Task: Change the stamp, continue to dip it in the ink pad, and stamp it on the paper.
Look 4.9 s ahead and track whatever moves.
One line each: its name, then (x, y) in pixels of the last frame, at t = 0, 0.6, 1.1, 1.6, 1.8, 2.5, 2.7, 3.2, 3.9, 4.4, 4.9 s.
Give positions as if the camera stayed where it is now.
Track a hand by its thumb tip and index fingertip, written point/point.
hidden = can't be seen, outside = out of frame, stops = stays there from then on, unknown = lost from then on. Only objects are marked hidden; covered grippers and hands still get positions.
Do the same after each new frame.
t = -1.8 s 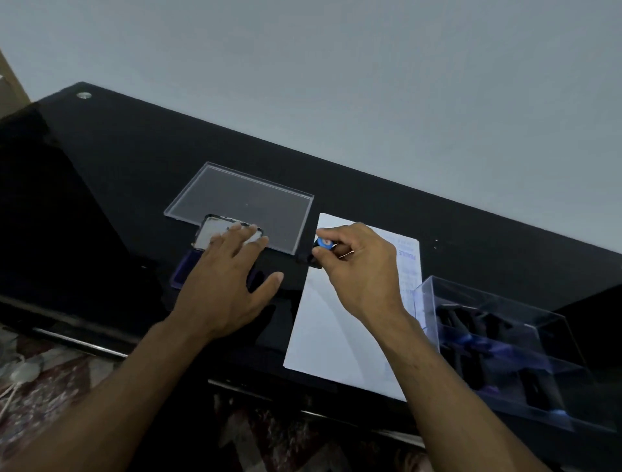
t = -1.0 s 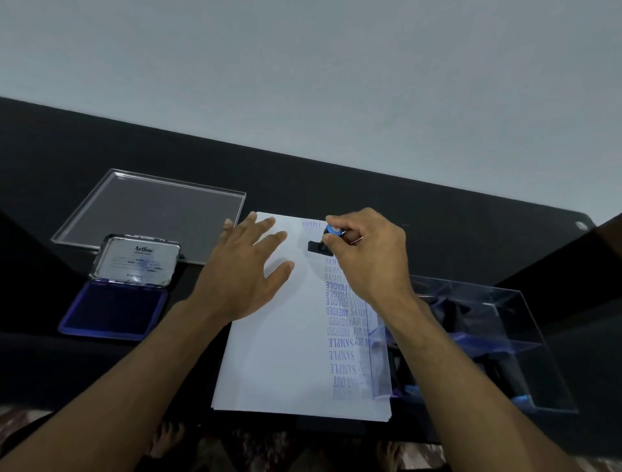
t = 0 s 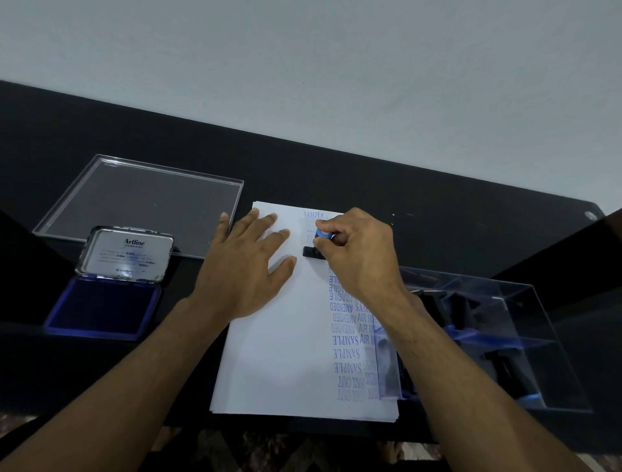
black stamp with blue cap: (320, 243) (317, 243) (317, 244) (316, 244) (318, 244) (318, 245) (317, 245) (319, 245) (346, 236) (413, 289) outside
left hand: (291, 256)/(283, 231) (290, 256)/(282, 232) (290, 257)/(281, 234) (290, 257)/(281, 234) (290, 257)/(281, 234) (290, 257)/(281, 235) (290, 258)/(281, 234) (291, 257)/(282, 233) (291, 257)/(282, 233) (347, 288)/(332, 248) (477, 361)/(460, 312)
right hand: (317, 235)/(321, 217) (318, 234)/(319, 224) (317, 235)/(319, 225) (318, 235)/(317, 226) (318, 234)/(317, 226) (320, 235)/(317, 230) (320, 236)/(317, 231) (319, 234)/(320, 221) (357, 225)/(359, 215) (413, 263)/(416, 252) (564, 359)/(573, 352)

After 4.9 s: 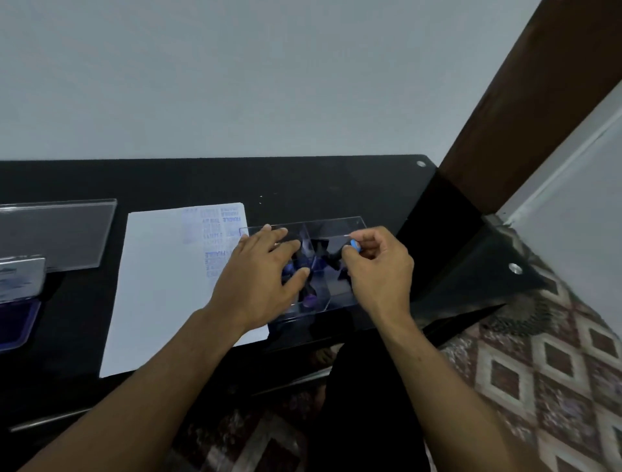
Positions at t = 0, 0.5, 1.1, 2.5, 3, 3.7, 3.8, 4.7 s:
black stamp with blue cap: (348, 252) hidden hidden hidden hidden (339, 287) stops
black stamp with purple cap: (320, 252) (320, 252) (320, 252) (332, 242) (326, 243) (155, 265) (116, 274) outside
left hand: (304, 270)/(296, 244) (309, 267)/(299, 243) (300, 255)/(292, 234) (300, 254)/(291, 233) (294, 252)/(289, 231) (97, 297)/(82, 268) (53, 314)/(37, 286) outside
right hand: (349, 247)/(351, 240) (340, 283)/(347, 278) (330, 254)/(329, 244) (327, 242)/(325, 234) (325, 240)/(325, 229) (137, 274)/(127, 257) (87, 285)/(77, 267) outside

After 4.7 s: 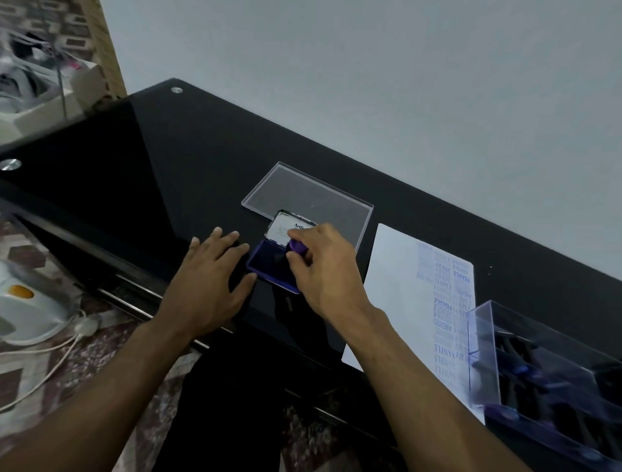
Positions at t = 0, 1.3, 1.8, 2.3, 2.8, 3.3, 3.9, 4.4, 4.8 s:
black stamp with purple cap: (294, 250) (286, 253) (286, 253) (284, 251) (285, 251) (294, 247) (405, 267) (457, 270) (446, 269)
left hand: (253, 273)/(245, 245) (253, 272)/(243, 245) (253, 273)/(243, 245) (252, 274)/(242, 245) (253, 273)/(243, 246) (254, 269)/(244, 238) (362, 272)/(357, 240) (411, 275)/(405, 251) (406, 275)/(398, 256)
right hand: (293, 250)/(291, 228) (282, 253)/(282, 235) (282, 253)/(283, 234) (284, 250)/(284, 232) (284, 250)/(284, 234) (293, 247)/(298, 224) (406, 266)/(410, 248) (458, 267)/(463, 254) (446, 265)/(451, 252)

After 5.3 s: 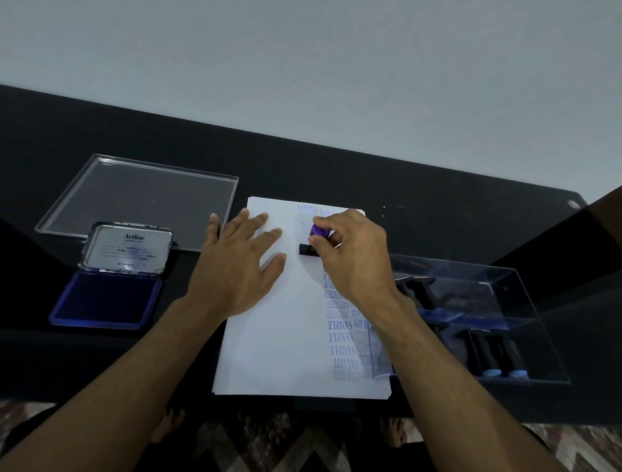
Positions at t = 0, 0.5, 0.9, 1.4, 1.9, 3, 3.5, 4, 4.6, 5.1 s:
black stamp with purple cap: (316, 238) (312, 241) (312, 241) (313, 240) (312, 241) (320, 234) (344, 224) (343, 226) (308, 232) (177, 255)
left hand: (282, 254)/(276, 231) (282, 254)/(277, 230) (281, 253)/(277, 231) (282, 253)/(276, 231) (281, 254)/(275, 230) (281, 253)/(276, 231) (280, 253)/(275, 231) (281, 254)/(276, 231) (264, 256)/(254, 225) (123, 302)/(108, 263)
right hand: (314, 234)/(318, 217) (310, 235)/(315, 218) (309, 235)/(314, 217) (308, 237)/(314, 218) (308, 237)/(313, 219) (321, 228)/(326, 210) (363, 216)/(368, 206) (360, 217)/(365, 207) (318, 222)/(324, 206) (175, 250)/(177, 225)

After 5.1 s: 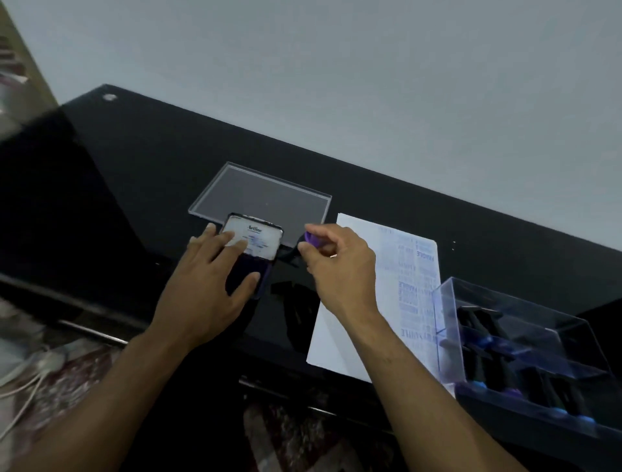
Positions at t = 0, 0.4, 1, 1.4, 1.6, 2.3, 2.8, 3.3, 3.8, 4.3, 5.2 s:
black stamp with purple cap: (303, 245) (243, 253) (235, 257) (236, 261) (234, 258) (234, 258) (236, 258) (336, 252) (415, 263) (409, 260) (396, 263)
left hand: (255, 274)/(242, 244) (215, 284)/(199, 246) (211, 286)/(198, 257) (211, 286)/(198, 256) (211, 286)/(198, 256) (210, 287)/(197, 256) (211, 285)/(197, 251) (307, 272)/(293, 232) (374, 276)/(361, 242) (366, 271)/(358, 246) (364, 272)/(357, 248)
right hand: (304, 241)/(308, 223) (241, 254)/(240, 233) (232, 259)/(232, 239) (230, 263)/(231, 242) (230, 257)/(230, 239) (231, 256)/(229, 239) (233, 257)/(233, 236) (334, 254)/(337, 232) (417, 261)/(419, 247) (410, 255)/(411, 243) (397, 258)/(399, 244)

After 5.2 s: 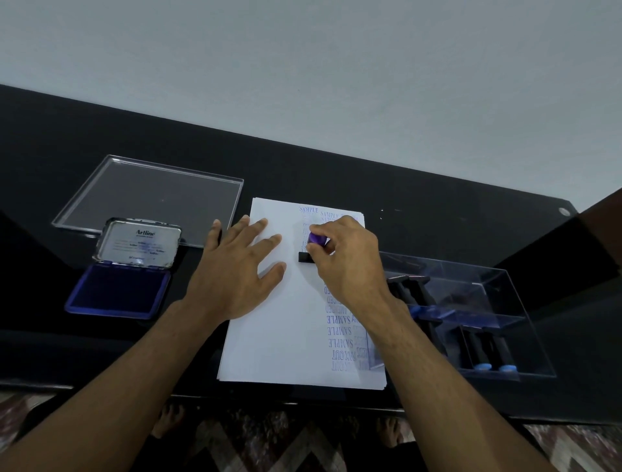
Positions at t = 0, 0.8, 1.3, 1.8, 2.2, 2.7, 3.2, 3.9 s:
black stamp with purple cap: (313, 246) (313, 248) (313, 246) (313, 247) (313, 247) (328, 233) (345, 235) (345, 235)
right hand: (313, 240)/(315, 224) (312, 244)/(314, 228) (312, 239)/(314, 222) (311, 244)/(314, 227) (311, 242)/(314, 225) (333, 228)/(334, 218) (361, 228)/(365, 219) (363, 227)/(366, 220)

